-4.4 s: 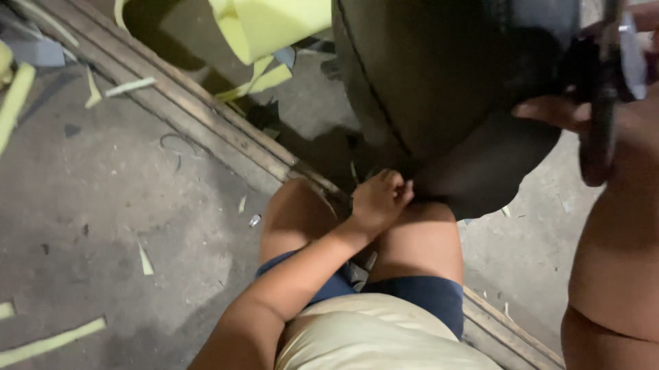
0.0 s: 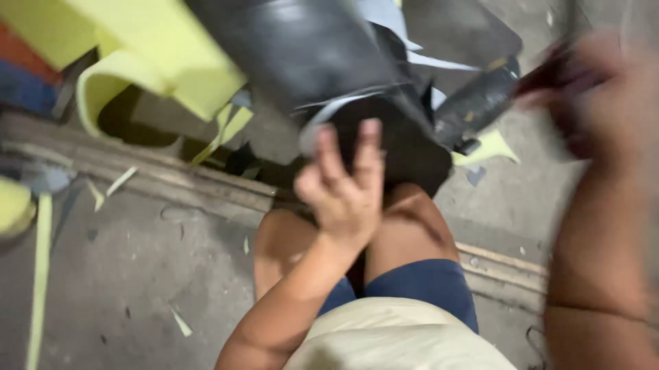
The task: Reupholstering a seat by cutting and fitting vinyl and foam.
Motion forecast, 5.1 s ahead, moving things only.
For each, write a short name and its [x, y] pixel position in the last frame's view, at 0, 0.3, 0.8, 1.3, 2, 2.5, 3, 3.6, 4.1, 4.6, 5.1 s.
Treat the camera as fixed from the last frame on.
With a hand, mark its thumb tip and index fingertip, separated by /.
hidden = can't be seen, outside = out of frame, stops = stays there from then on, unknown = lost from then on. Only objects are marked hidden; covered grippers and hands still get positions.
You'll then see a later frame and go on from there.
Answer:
scissors with maroon handles: [564, 82] [476, 170] [453, 153] [469, 162] [454, 162] [455, 164] [460, 160] [460, 157] [460, 156] [460, 151] [459, 150]
black vinyl panel with grey backing: [391, 139] [364, 156] [368, 157] [374, 156] [392, 149] [397, 147] [406, 142] [400, 142] stops
left hand: [373, 155]/[368, 129] [389, 160]/[356, 132] [402, 159]/[364, 127] [404, 158]/[349, 136] [396, 158]/[341, 142] [404, 157]/[354, 134] [417, 155]/[377, 130] [416, 155]/[371, 132] [419, 155]/[375, 132] stops
right hand: [533, 91]/[538, 71] [451, 182]/[466, 164] [437, 162]/[447, 141] [452, 163]/[464, 146] [447, 178]/[448, 152] [446, 180]/[448, 156] [449, 177]/[453, 153] [449, 175]/[452, 148] [448, 178]/[454, 147] [450, 176]/[454, 139] [452, 178]/[453, 137]

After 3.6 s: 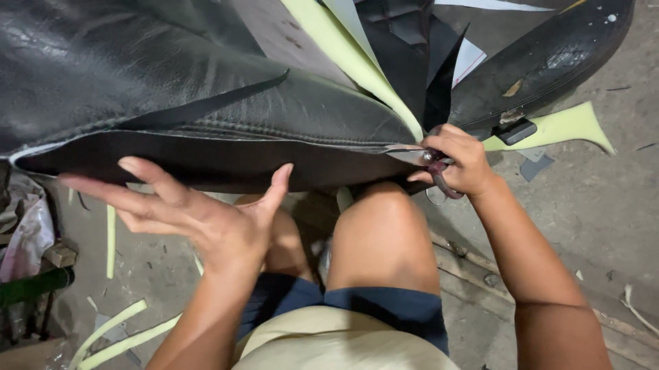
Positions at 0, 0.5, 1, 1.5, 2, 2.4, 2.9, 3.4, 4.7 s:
scissors with maroon handles: [429, 158] [421, 158] [413, 154] [425, 150] [413, 152] [405, 155] [390, 154] [381, 160] [362, 172]
black vinyl panel with grey backing: [232, 162] [222, 164] [225, 166] [224, 164] [225, 162] [222, 162] [216, 163] [211, 163] [213, 158]
left hand: [294, 171]/[127, 163] [289, 174]/[125, 166] [292, 172]/[129, 167] [294, 174]/[132, 168] [290, 174]/[129, 168] [294, 174]/[133, 167] [294, 176]/[132, 169] [293, 175]/[137, 169] [300, 176]/[154, 169]
right hand: [409, 181]/[420, 145] [400, 187]/[414, 146] [394, 187]/[408, 137] [409, 187]/[420, 130] [395, 184]/[408, 136] [389, 191]/[400, 136] [372, 194]/[390, 134] [360, 201]/[385, 142] [337, 214]/[366, 162]

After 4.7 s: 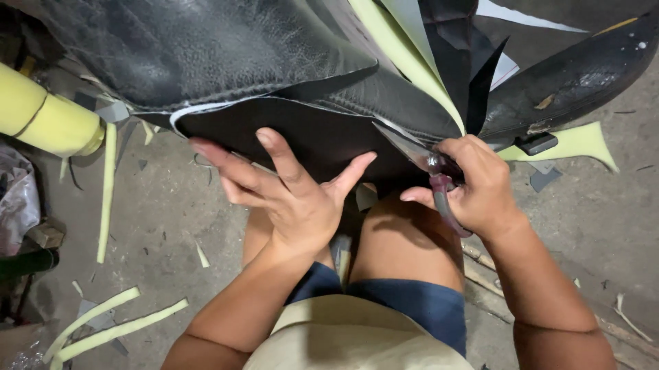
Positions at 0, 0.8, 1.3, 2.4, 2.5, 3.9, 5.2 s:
scissors with maroon handles: [433, 162] [422, 160] [415, 157] [477, 164] [477, 161] [455, 166] [447, 83]
black vinyl panel with grey backing: [309, 134] [308, 133] [305, 130] [332, 149] [335, 147] [308, 140] [297, 69]
left hand: [381, 160]/[262, 137] [379, 158]/[262, 134] [379, 160]/[266, 135] [288, 165]/[246, 151] [285, 165]/[243, 151] [212, 131]/[98, 168] outside
right hand: [403, 202]/[437, 152] [389, 194]/[428, 148] [380, 193]/[422, 145] [451, 161]/[475, 145] [449, 161]/[473, 147] [437, 163]/[460, 155] [431, 83]/[454, 59]

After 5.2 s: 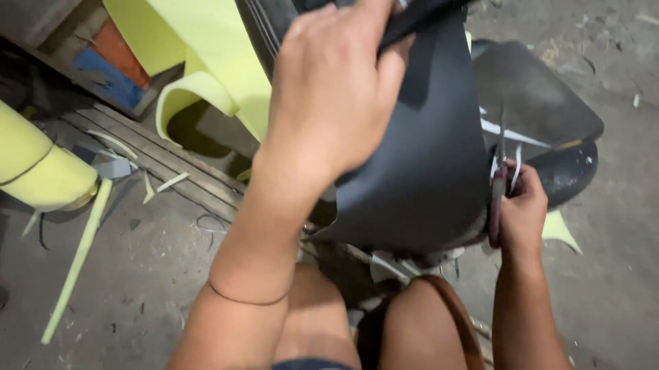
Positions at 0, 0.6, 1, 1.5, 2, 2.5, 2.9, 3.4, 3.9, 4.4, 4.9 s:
scissors with maroon handles: [500, 180] [507, 174] outside outside outside [245, 6] [463, 195] outside outside outside outside
black vinyl panel with grey backing: [412, 164] [409, 160] [499, 32] outside outside [120, 3] [180, 10] [211, 35] [366, 90] [477, 141] [560, 248]
worn black leather seat: [453, 113] [453, 113] [453, 113] [410, 30] [382, 25] [343, 54] [350, 95] [424, 134] [535, 118] [628, 108] [593, 156]
left hand: [401, 42]/[391, 17] [405, 48]/[390, 20] outside/[397, 3] outside outside [188, 1]/outside [179, 6]/[201, 29] [217, 49]/[245, 69] unknown
right hand: [488, 179]/[505, 163] [487, 176]/[516, 171] outside outside [249, 1]/outside [218, 58]/outside [372, 189]/[472, 170] outside outside outside outside

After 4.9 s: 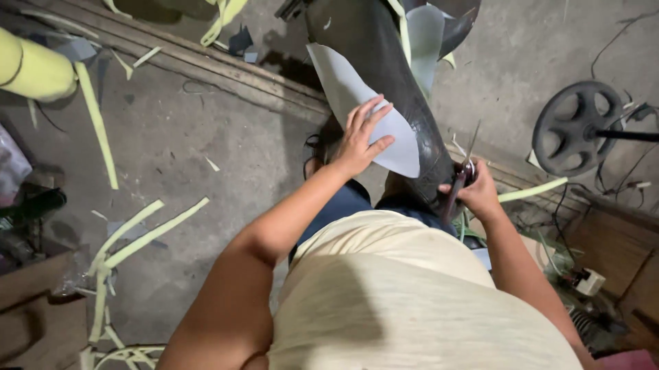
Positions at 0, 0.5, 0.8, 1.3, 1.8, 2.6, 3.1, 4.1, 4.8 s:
scissors with maroon handles: [463, 175] [468, 188] [488, 176] [429, 107] [425, 101] [432, 103] stops
black vinyl panel with grey backing: [360, 111] [363, 101] [364, 109] [362, 106] [352, 76] [360, 64] [361, 56] [367, 62] [373, 58]
left hand: [392, 140]/[391, 111] [399, 112]/[393, 75] [402, 120]/[391, 93] [366, 115]/[352, 111] [345, 63]/[312, 48] [363, 65]/[315, 52] [366, 47]/[359, 30] [355, 26]/[346, 14] [331, 38]/[323, 26]
right hand: [438, 190]/[464, 167] [450, 192]/[471, 174] [455, 179]/[483, 162] [420, 119]/[439, 101] [406, 122]/[428, 95] [410, 123]/[434, 104] [413, 122]/[434, 105] [411, 125]/[436, 105] [407, 122]/[433, 101]

